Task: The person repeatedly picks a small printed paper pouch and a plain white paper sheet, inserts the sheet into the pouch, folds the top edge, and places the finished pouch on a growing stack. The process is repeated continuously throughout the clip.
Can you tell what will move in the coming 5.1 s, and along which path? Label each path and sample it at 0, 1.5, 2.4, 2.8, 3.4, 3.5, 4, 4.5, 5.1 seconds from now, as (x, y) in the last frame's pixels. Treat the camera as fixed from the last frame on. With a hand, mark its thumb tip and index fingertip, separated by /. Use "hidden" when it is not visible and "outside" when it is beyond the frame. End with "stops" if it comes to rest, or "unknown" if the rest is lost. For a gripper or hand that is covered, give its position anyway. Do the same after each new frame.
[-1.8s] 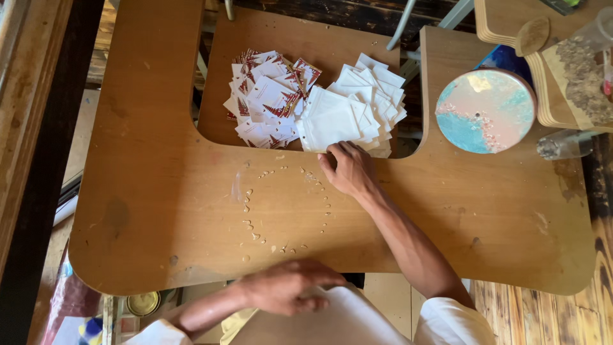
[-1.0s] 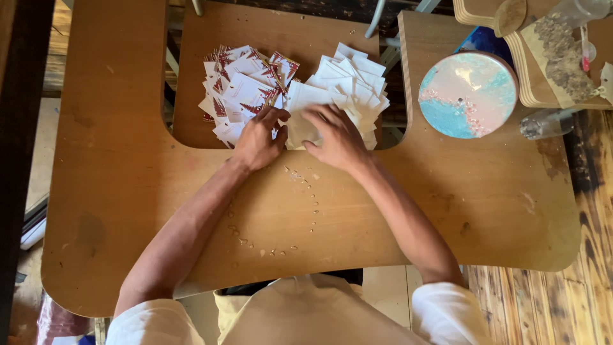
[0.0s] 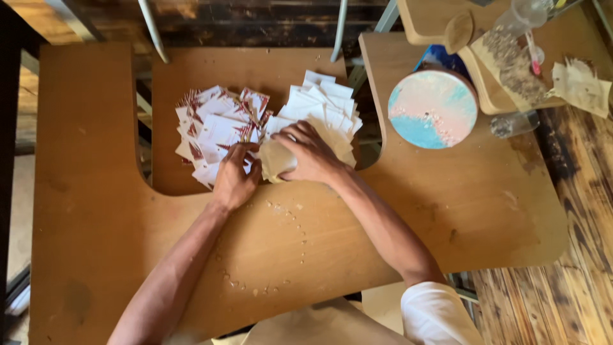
clear-fronted white pouch: (277, 159) (270, 155) (272, 199) (274, 196) (278, 170) (277, 169) (274, 180) (273, 162) (278, 168)
card printed with red trees: (223, 134) (223, 134) (220, 132) (225, 137) (251, 105) (258, 107) (266, 143) (277, 139) (283, 145)
left hand: (257, 162)/(258, 148) (249, 153)/(261, 148) (258, 178)/(264, 177) (255, 177)/(259, 177) (253, 159)/(256, 166) (252, 158)/(256, 165) (258, 161)/(260, 161) (251, 162)/(257, 149) (268, 191)/(261, 130)
right hand: (285, 178)/(273, 139) (266, 175)/(274, 127) (226, 144)/(231, 115) (236, 136)/(236, 121) (266, 107)/(269, 103) (272, 109)/(276, 98) (279, 160)/(275, 152) (288, 151)/(286, 148) (292, 152)/(291, 150)

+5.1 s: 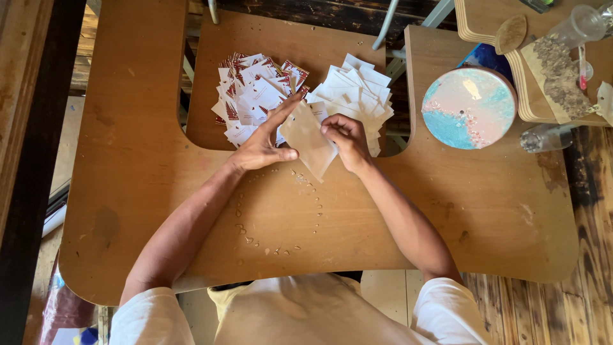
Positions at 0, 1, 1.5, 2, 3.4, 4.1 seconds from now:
clear-fronted white pouch: (308, 140) (298, 92) (299, 105) (300, 107) (298, 107) (285, 90)
card printed with red trees: (319, 117) (324, 140) (324, 140) (324, 140) (324, 140) (325, 109)
left hand: (299, 156)/(302, 98) (285, 115)/(282, 115) (280, 114)/(271, 105) (286, 126)/(279, 108) (287, 126)/(289, 116) (285, 119)/(285, 96)
right hand: (323, 128)/(322, 126) (314, 125)/(313, 116) (323, 119)/(322, 122) (323, 123)/(322, 125) (323, 125)/(321, 126) (315, 138)/(322, 103)

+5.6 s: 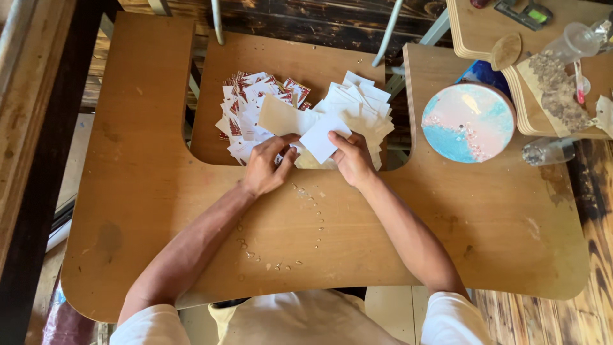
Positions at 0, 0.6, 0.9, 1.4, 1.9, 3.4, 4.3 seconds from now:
clear-fronted white pouch: (285, 118) (285, 108) (266, 131) (294, 152) (294, 145) stops
card printed with red trees: (326, 137) (316, 145) (311, 163) (321, 155) (335, 135) (349, 123) (335, 134)
left hand: (293, 149)/(300, 136) (295, 145)/(296, 120) (289, 150)/(314, 128) (296, 182)/(302, 135) (305, 178)/(300, 120) (308, 170)/(299, 115) (311, 171)/(301, 118)
right hand: (327, 133)/(337, 145) (325, 147)/(328, 152) (314, 165)/(324, 170) (322, 156)/(331, 163) (345, 144)/(335, 134) (344, 125)/(350, 110) (330, 130)/(335, 128)

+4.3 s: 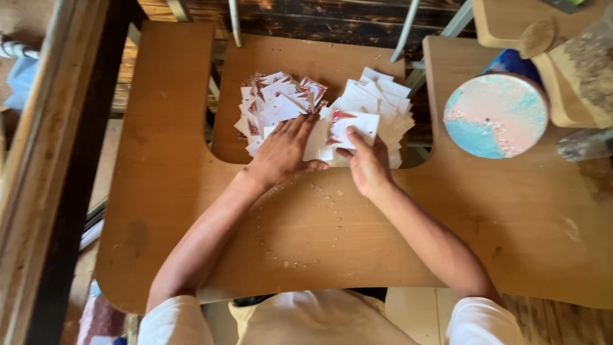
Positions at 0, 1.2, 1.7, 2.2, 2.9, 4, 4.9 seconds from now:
clear-fronted white pouch: (311, 140) (293, 145) (294, 145) (312, 147) (315, 143) (320, 143) (324, 148)
card printed with red trees: (352, 130) (340, 143) (336, 142) (333, 150) (330, 147) (325, 144) (324, 148)
left hand: (329, 168)/(318, 115) (324, 172)/(317, 119) (326, 171)/(319, 119) (332, 180)/(329, 127) (304, 144)/(306, 139) (314, 144)/(309, 150) (311, 150)/(305, 159)
right hand: (348, 127)/(352, 125) (333, 143)/(337, 145) (349, 138)/(352, 146) (334, 153)/(337, 155) (338, 153)/(342, 153) stops

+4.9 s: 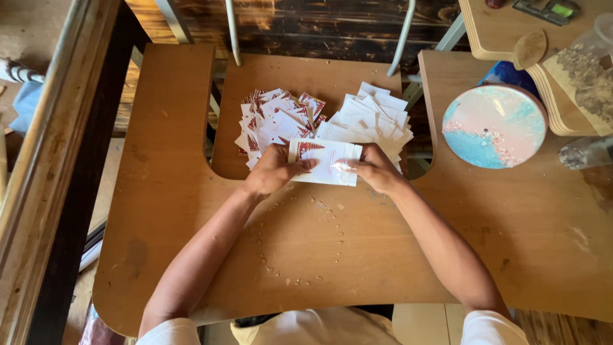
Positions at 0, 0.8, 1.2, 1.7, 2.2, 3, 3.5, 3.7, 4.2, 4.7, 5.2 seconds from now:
clear-fronted white pouch: (324, 162) (327, 165) (325, 152) (321, 177) (328, 186) (323, 174) (311, 169) (313, 164) (219, 147) (159, 142) (155, 138)
card printed with red trees: (324, 162) (325, 165) (323, 152) (318, 181) (326, 191) (321, 180) (310, 174) (311, 171) (218, 152) (159, 147) (153, 142)
left hand: (311, 164)/(305, 173) (313, 168)/(306, 179) (311, 158)/(303, 173) (313, 155)/(317, 152) (327, 167)/(320, 176) (311, 160)/(308, 165) (298, 152)/(299, 157) (303, 157)/(303, 159) (209, 139)/(209, 138) (139, 133)/(140, 119) (168, 154)/(164, 141)
right hand: (342, 164)/(343, 163) (342, 167)/(342, 165) (343, 147)/(336, 152) (338, 160)/(342, 167) (331, 168)/(346, 177) (341, 160)/(349, 170) (330, 173)/(330, 176) (332, 168)/(332, 174) (326, 176)/(323, 176) (331, 177)/(328, 176) (332, 177)/(327, 175)

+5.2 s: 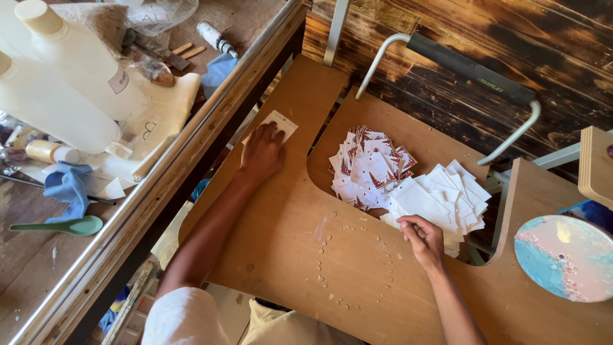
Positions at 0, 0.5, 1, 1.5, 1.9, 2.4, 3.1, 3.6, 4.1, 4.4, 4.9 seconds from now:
clear-fronted white pouch: (417, 202) (417, 202) (417, 202) (417, 202) (417, 202) (417, 202) (417, 202) (412, 215) (418, 207) (416, 207) (410, 216)
left hand: (280, 143)/(282, 132) (282, 147)/(275, 130) (282, 150)/(276, 129) (333, 168)/(331, 147) (389, 183)/(393, 166) (411, 202)/(417, 175) (409, 209)/(411, 182) (422, 197)/(422, 192) (389, 191)/(394, 158) (385, 190)/(400, 156) (395, 213)/(445, 181)
right hand: (403, 226)/(398, 223) (403, 225)/(398, 221) (403, 224)/(399, 221) (403, 222)/(399, 220) (398, 227)/(395, 223) (401, 230)/(398, 226) (402, 231)/(399, 227) (432, 214)/(461, 204) (439, 216)/(442, 218) (440, 216)/(445, 216) (433, 218)/(433, 216)

